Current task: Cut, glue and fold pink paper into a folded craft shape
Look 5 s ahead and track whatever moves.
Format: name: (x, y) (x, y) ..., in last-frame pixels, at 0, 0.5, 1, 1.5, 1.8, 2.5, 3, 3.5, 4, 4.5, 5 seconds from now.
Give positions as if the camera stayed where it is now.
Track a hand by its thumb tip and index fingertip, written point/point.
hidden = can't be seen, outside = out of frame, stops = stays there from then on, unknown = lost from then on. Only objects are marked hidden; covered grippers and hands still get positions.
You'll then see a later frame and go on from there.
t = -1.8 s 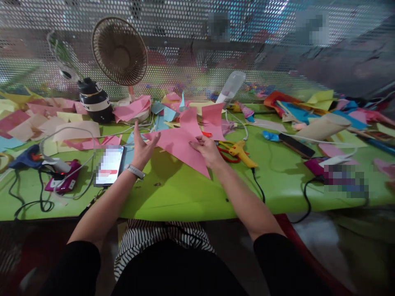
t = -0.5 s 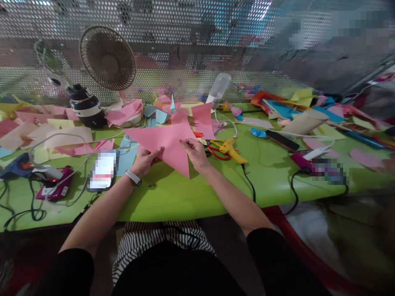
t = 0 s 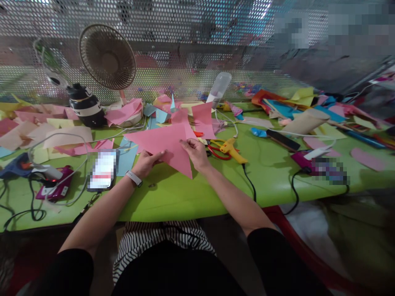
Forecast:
pink paper triangle: (168, 145) (168, 145) (168, 146) (173, 156) (177, 167) (178, 170) (172, 164) (172, 166) (169, 171) (168, 167) (167, 167)
left hand: (166, 152)/(164, 149) (167, 153)/(164, 148) (168, 153)/(163, 147) (139, 132)/(132, 123) (172, 166)/(176, 165) (170, 171)/(177, 165) (169, 175)/(177, 163) (170, 176)/(175, 165) (162, 178)/(167, 165) (156, 184)/(159, 164) (159, 187)/(159, 163)
right hand: (180, 141)/(190, 150) (179, 142)/(189, 151) (180, 141)/(188, 151) (175, 149)/(185, 154) (171, 159)/(181, 161) (178, 157)/(181, 155) (164, 181)/(170, 158) (166, 186)/(171, 159) (166, 188)/(170, 161) (165, 179)/(171, 158) (169, 174)/(171, 156)

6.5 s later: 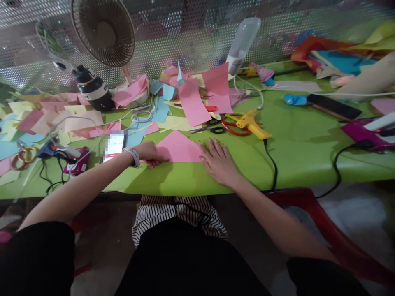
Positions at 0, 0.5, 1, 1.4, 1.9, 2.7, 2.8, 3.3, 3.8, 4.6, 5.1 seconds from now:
pink paper triangle: (177, 149) (174, 149) (176, 149) (175, 145) (174, 142) (162, 134) (162, 134) (162, 136) (158, 139) (173, 144) (177, 144)
left hand: (171, 162)/(157, 165) (145, 167)/(132, 166) (150, 151)/(144, 155) (177, 173)/(177, 151) (173, 149)/(181, 160) (164, 137)/(169, 136) (161, 138)/(166, 137) (164, 139)/(175, 138) (163, 142)/(174, 141) (165, 164)/(168, 151) (168, 154)/(165, 156)
right hand: (201, 158)/(199, 143) (202, 158)/(199, 142) (204, 154)/(207, 137) (205, 156)/(197, 155) (197, 158)/(192, 154) (199, 152)/(188, 147) (206, 152)/(196, 147) (185, 155)/(179, 151) (186, 155)/(177, 150) (192, 154)/(185, 154) (189, 153)/(192, 154)

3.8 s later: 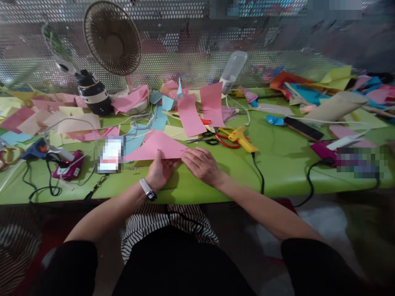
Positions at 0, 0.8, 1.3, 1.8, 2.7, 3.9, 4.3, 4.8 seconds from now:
pink paper triangle: (159, 146) (173, 152) (176, 152) (175, 149) (176, 150) (174, 153) (174, 153) (175, 149)
left hand: (163, 150)/(174, 149) (165, 171)/(168, 158) (167, 161)/(163, 163) (181, 174)/(184, 158) (173, 160)/(173, 159) (151, 160)/(145, 165) (146, 161)/(141, 165) (181, 178)/(183, 154)
right hand: (185, 163)/(177, 157) (191, 162)/(183, 162) (187, 161)/(189, 162) (186, 159)/(190, 161) (192, 159)/(195, 162) stops

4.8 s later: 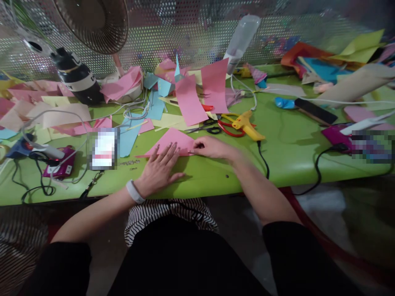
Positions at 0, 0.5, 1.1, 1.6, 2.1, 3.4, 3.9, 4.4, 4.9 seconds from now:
left hand: (180, 173)/(181, 147) (184, 180)/(181, 151) (184, 178)/(183, 149) (184, 177)/(183, 149) unknown
right hand: (189, 153)/(193, 155) (189, 153)/(193, 155) (201, 150)/(205, 153) (215, 141)/(214, 143) (176, 168)/(177, 148) (199, 157)/(202, 136) (180, 174)/(177, 149) (195, 169)/(196, 146) (189, 149)/(193, 153)

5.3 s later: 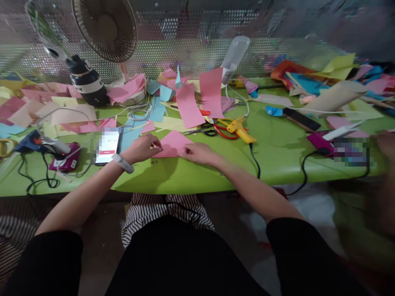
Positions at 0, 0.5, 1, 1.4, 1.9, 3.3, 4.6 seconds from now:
pink paper triangle: (173, 146) (175, 143) (172, 146) (172, 145) (173, 144) (174, 143) (180, 140)
left hand: (162, 149)/(160, 150) (169, 155)/(161, 156) (148, 154)/(141, 159) (167, 150)/(162, 143) (198, 176)/(175, 148) (168, 176)/(162, 150) (191, 159)/(177, 162)
right hand: (180, 155)/(187, 157) (179, 155)/(186, 156) (180, 155)/(186, 157) (180, 155)/(185, 157) (180, 156)/(186, 159) (183, 159)/(195, 156) (187, 157)/(197, 158)

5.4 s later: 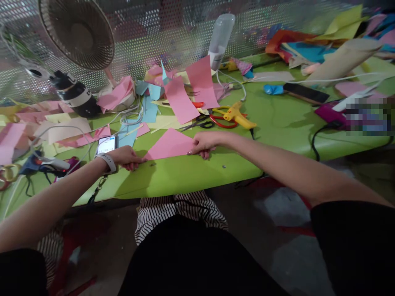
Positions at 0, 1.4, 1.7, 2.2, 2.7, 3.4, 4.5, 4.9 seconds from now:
left hand: (151, 160)/(135, 169) (162, 153)/(160, 154) (161, 150)/(158, 152) (184, 165)/(182, 143) (185, 168)/(184, 146) (169, 159)/(175, 159) (168, 153)/(170, 152) (180, 164)/(184, 149)
right hand: (187, 156)/(197, 155) (187, 147)/(185, 150) (187, 146)/(186, 147) (188, 146)/(185, 147) (190, 147)/(190, 148) (193, 154)/(192, 155) (191, 150)/(192, 151) (191, 149)/(192, 150)

